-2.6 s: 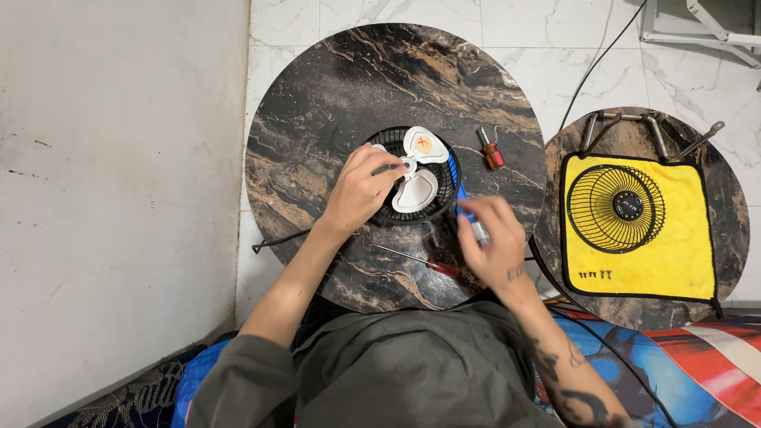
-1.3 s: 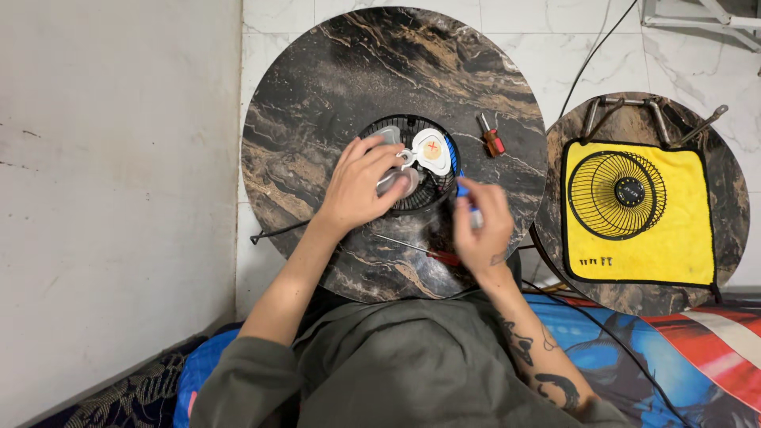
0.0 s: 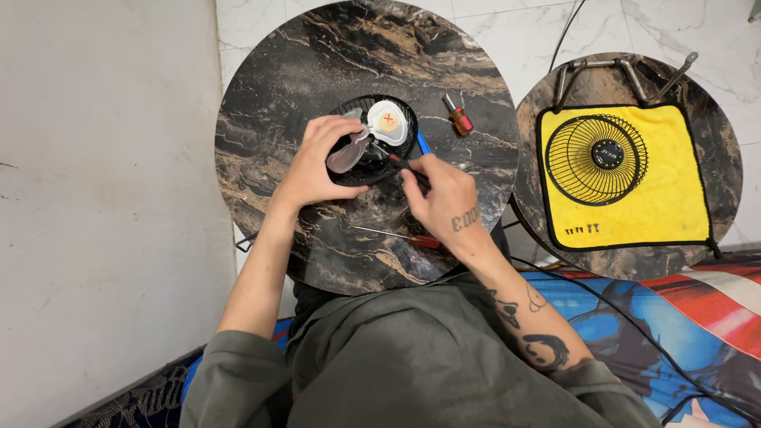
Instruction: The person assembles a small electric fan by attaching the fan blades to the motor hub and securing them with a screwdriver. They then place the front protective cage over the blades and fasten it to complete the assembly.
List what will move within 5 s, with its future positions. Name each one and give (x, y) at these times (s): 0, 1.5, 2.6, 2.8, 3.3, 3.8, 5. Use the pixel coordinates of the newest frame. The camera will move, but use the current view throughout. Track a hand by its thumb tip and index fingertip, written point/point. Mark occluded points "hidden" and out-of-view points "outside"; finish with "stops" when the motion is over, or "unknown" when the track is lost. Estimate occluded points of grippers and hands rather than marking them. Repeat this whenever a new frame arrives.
left hand: (362, 191)/(360, 129) (360, 192)/(360, 132) (366, 199)/(364, 137) (375, 201)/(371, 140) (364, 202)/(368, 141) stops

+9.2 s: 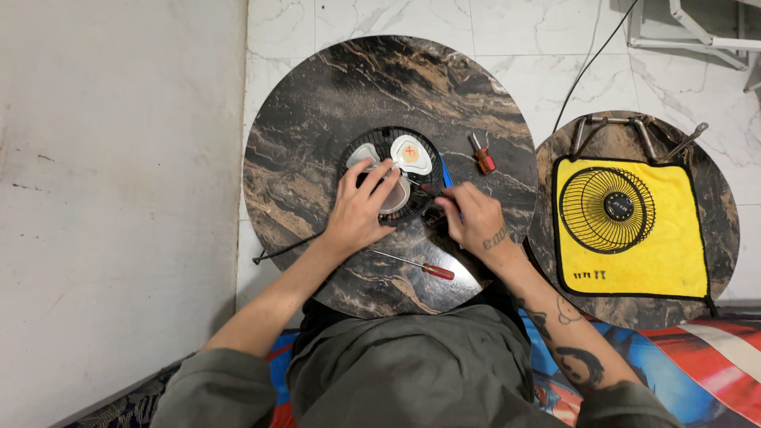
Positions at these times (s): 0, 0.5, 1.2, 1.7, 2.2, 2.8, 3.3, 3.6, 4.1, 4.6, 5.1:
black screwdriver with red cap: (432, 190) (430, 194) (442, 196) (444, 197) (431, 186) (426, 173) (426, 174) (424, 175) (429, 196) (438, 208) (434, 204)
left hand: (393, 234)/(398, 176) (389, 233)/(396, 175) (394, 234)/(399, 171) (395, 231)/(396, 176) (385, 217)/(374, 148) (384, 216)/(378, 156) (384, 216)/(379, 158) (383, 216)/(378, 158) (386, 233)/(391, 172) (380, 243)/(395, 180) (380, 241)/(398, 180)
right hand: (443, 200)/(450, 199) (440, 204)/(447, 195) (459, 205)/(464, 202) (454, 208)/(461, 201) (438, 195)/(443, 189) (422, 174)/(426, 169) (422, 175)/(426, 170) (421, 180)/(425, 174) (437, 210)/(443, 197) (447, 219)/(451, 206) (445, 212)/(450, 204)

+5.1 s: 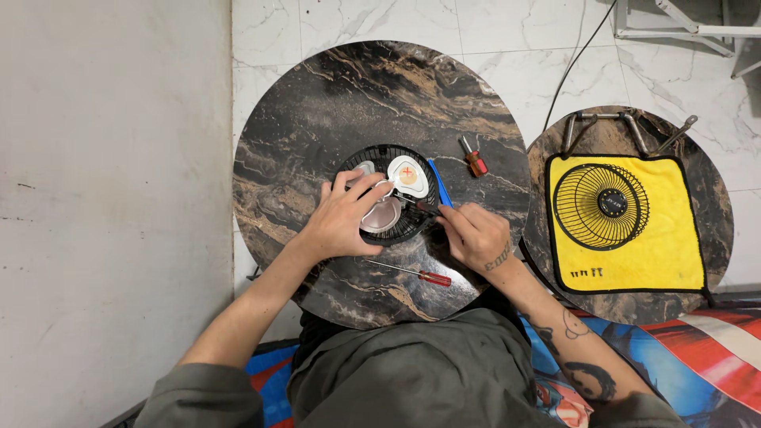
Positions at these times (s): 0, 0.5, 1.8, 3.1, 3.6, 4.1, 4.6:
black screwdriver with red cap: (428, 209) (429, 207) (431, 202) (428, 124) (425, 125) (471, 150) (452, 204)
left hand: (375, 248)/(390, 186) (378, 249)/(389, 184) (381, 249)/(389, 186) (349, 168)/(347, 164) (350, 167)/(340, 158) (339, 198)/(328, 186) (349, 214)/(345, 190)
right hand: (440, 217)/(444, 209) (434, 216)/(444, 207) (440, 207)/(440, 208) (416, 160)/(434, 158) (414, 161)/(433, 159) (466, 165)/(464, 178) (453, 212)/(463, 195)

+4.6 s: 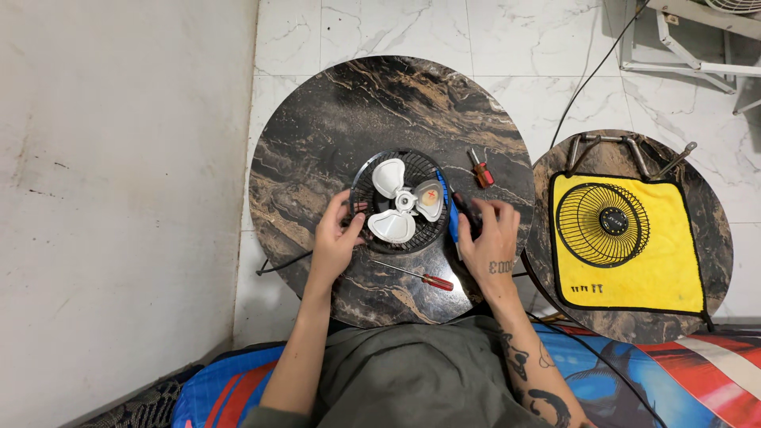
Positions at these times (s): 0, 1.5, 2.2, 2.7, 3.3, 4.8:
small fan with silver blades and black rear cage: (400, 201) (400, 199) (401, 193) (391, 189) (384, 181) (396, 195)
black screwdriver with red cap: (461, 204) (470, 192) (489, 209) stops
left hand: (360, 213)/(358, 191) (358, 213)/(355, 190) (342, 206)/(353, 186) (332, 194)/(350, 168) (323, 189)/(341, 162) (340, 192)/(355, 163)
right hand: (460, 217)/(471, 202) (452, 206)/(465, 206) (456, 192)/(459, 170) (443, 201)/(440, 174) (448, 213)/(448, 214) (424, 201)/(386, 194)

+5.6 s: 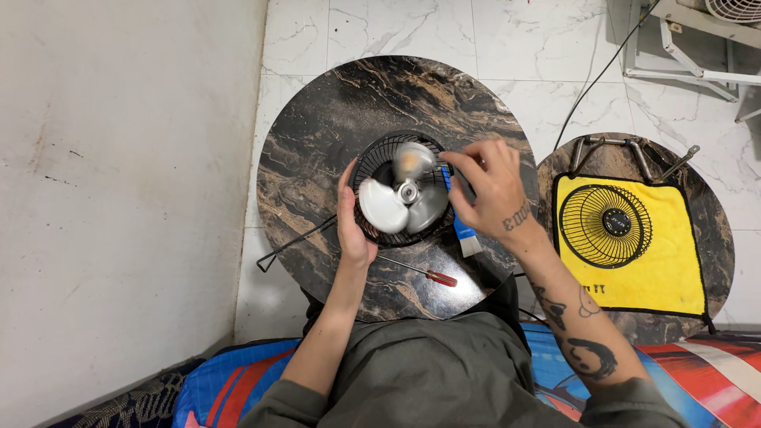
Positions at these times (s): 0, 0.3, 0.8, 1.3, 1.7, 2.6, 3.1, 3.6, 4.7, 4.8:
small fan with silver blades and black rear cage: (403, 190) (403, 191) (400, 196) (394, 194) (386, 185) (416, 185) (408, 186) (413, 191) (394, 188) (394, 188)
left hand: (345, 186)/(358, 161) (344, 189)/(358, 163) (344, 191)/(362, 166) (340, 197)/(350, 165) (327, 185)/(343, 160) (382, 138)/(404, 141) (361, 170)/(372, 157) (367, 197)/(367, 179) (590, 212)/(579, 181) (605, 204)/(584, 172)
right hand: (456, 181)/(446, 158) (409, 223)/(411, 171) (433, 214)/(407, 186) (461, 198)/(470, 171) (465, 236)/(454, 234) (465, 168)/(451, 157) (457, 171)/(448, 160) (465, 189)/(462, 172) (649, 248)/(681, 245) (646, 239)/(682, 241)

